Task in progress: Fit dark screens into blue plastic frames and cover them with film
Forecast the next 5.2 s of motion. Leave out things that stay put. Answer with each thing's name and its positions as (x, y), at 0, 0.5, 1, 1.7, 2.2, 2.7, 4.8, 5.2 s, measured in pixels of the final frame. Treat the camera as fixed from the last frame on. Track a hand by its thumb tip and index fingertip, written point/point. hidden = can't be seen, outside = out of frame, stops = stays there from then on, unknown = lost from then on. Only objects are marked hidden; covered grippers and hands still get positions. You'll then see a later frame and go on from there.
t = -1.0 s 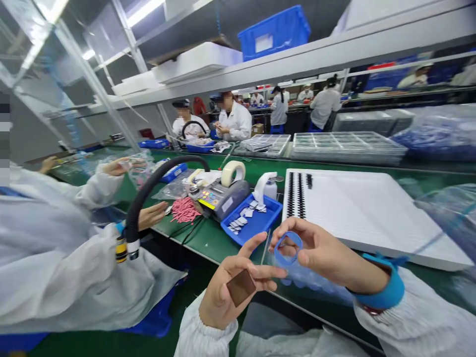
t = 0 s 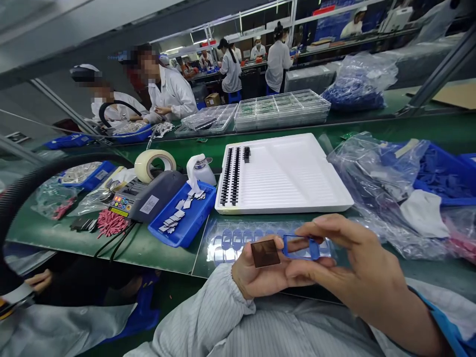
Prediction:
blue plastic frame: (301, 247) (294, 242) (293, 238) (281, 218) (276, 232) (285, 238) (105, 275) (158, 252)
dark square screen: (265, 253) (262, 258) (265, 252) (270, 247) (297, 233) (287, 238) (105, 274) (158, 252)
left hand: (243, 245)/(276, 245) (242, 258)/(270, 245) (246, 253)/(273, 241) (260, 257)/(275, 230) (266, 230)/(270, 213) (275, 233)/(275, 206) (83, 280)/(115, 262) (144, 252)/(166, 244)
right hand: (293, 266)/(308, 237) (286, 262)/(315, 237) (289, 257)/(320, 237) (274, 267)/(304, 238) (309, 238)/(306, 212) (305, 244)/(300, 214) unknown

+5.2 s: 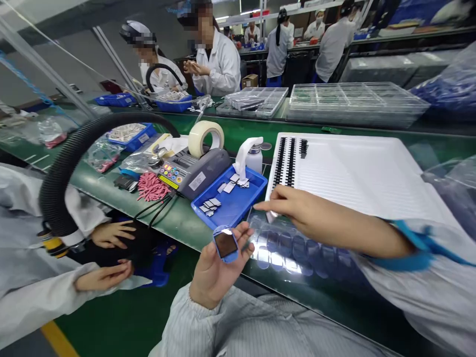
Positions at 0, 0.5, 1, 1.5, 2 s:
blue plastic frame: (225, 243) (346, 298) (344, 305) (355, 309) (401, 305)
dark square screen: (225, 243) (346, 296) (344, 303) (354, 308) (400, 303)
white rectangular backing piece: hidden (360, 286) (365, 286) (374, 287) (428, 291)
left hand: (212, 239)/(232, 234) (335, 294)/(360, 290) (330, 297)/(361, 301) (342, 305)/(367, 304) (382, 295)/(408, 298)
right hand: (283, 209)/(253, 209) (365, 265)/(357, 282) (378, 275)/(389, 271) (379, 293)/(389, 270) outside

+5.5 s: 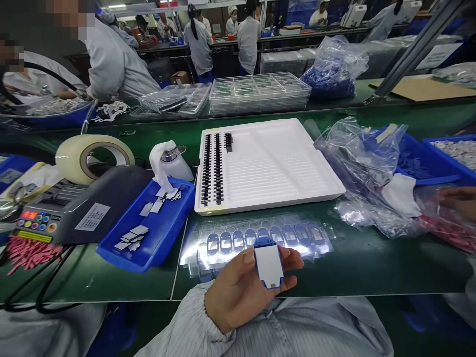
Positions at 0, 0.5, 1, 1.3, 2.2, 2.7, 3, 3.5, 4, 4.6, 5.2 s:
blue plastic frame: (268, 262) (265, 263) (290, 275) (280, 280) (271, 268) (276, 260) (291, 279) (288, 263) (268, 251) (249, 240) (229, 232)
dark square screen: hidden hidden hidden hidden hidden hidden (291, 279) (287, 263) (267, 251) (248, 240) (229, 231)
white rectangular backing piece: (269, 266) (266, 266) (291, 280) (282, 284) (272, 272) (282, 268) hidden hidden hidden hidden hidden
small pink strip: hidden hidden (318, 247) (293, 256) (268, 253) (279, 250) hidden hidden hidden hidden hidden
left hand: (255, 252)/(283, 255) (251, 253)/(280, 254) (275, 269)/(305, 263) (268, 277)/(297, 267) (264, 264)/(288, 265) (279, 271)/(287, 251) (261, 247)/(279, 231) (263, 249)/(290, 239) (246, 237)/(277, 236) (230, 230)/(255, 228) (218, 226)/(233, 218)

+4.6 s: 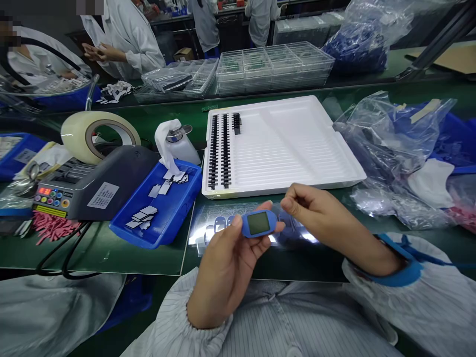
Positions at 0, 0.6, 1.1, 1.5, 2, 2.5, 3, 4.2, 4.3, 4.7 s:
blue plastic frame: (259, 223) (237, 214) (280, 208) (287, 208) (285, 207) (281, 206) (282, 208) stops
dark square screen: (258, 223) (237, 213) (280, 208) (287, 208) (285, 207) (281, 206) (282, 208) stops
oval cover film: hidden hidden hidden hidden hidden hidden (310, 230) (303, 228) (303, 228) (304, 208)
left hand: (239, 212)/(266, 210) (226, 208)/(241, 201) (270, 201)/(287, 201) (280, 201)/(292, 203) (278, 202)/(289, 201) (275, 200)/(286, 200) (273, 200)/(287, 201) (274, 203)/(290, 204) stops
right hand: (275, 201)/(290, 213) (275, 237)/(265, 214) (313, 234)/(304, 212) (330, 232)/(320, 213) (308, 236)/(298, 218) (310, 236)/(301, 220) (310, 236)/(301, 223) (317, 224)/(304, 227) (315, 224)/(308, 227) (320, 211)/(306, 200)

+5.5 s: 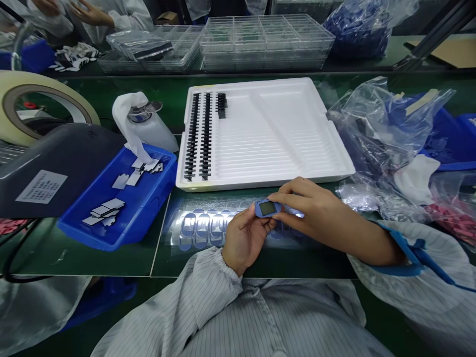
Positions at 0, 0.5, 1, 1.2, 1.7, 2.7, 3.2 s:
blue plastic frame: (267, 208) (267, 209) (277, 214) (296, 230) (285, 224) (321, 245) (361, 259)
dark square screen: (267, 208) (267, 209) (274, 214) (277, 216) (286, 222) hidden hidden
oval cover film: (269, 208) (267, 208) (277, 211) (295, 226) (284, 223) (318, 242) hidden
left hand: (255, 200)/(268, 207) (256, 200)/(273, 204) (266, 217)/(288, 207) (284, 247)/(301, 215) (283, 224)/(276, 240) (308, 254)/(305, 264) (344, 258)/(338, 249)
right hand: (279, 210)/(270, 204) (277, 210)/(264, 200) (289, 213)/(288, 194) (313, 223)/(322, 219) (299, 214)/(314, 222) (327, 244)/(343, 238) (377, 274)/(374, 232)

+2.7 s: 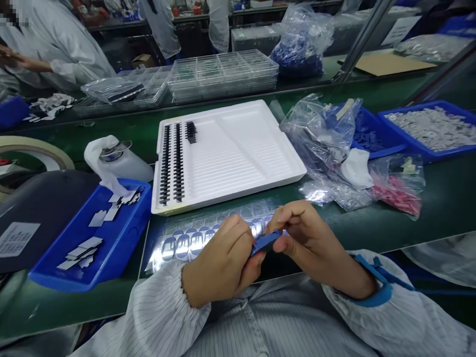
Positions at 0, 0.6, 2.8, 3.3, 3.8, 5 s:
blue plastic frame: (266, 241) (304, 247) hidden hidden hidden hidden
dark square screen: hidden hidden hidden hidden (230, 284) (232, 259)
left hand: (257, 251)/(256, 260) (291, 249)/(289, 242) (241, 324)/(240, 242) (242, 290)/(249, 257) (233, 330)/(241, 253) (243, 293)/(217, 236)
right hand: (272, 240)/(279, 231) (314, 256)/(312, 222) unknown

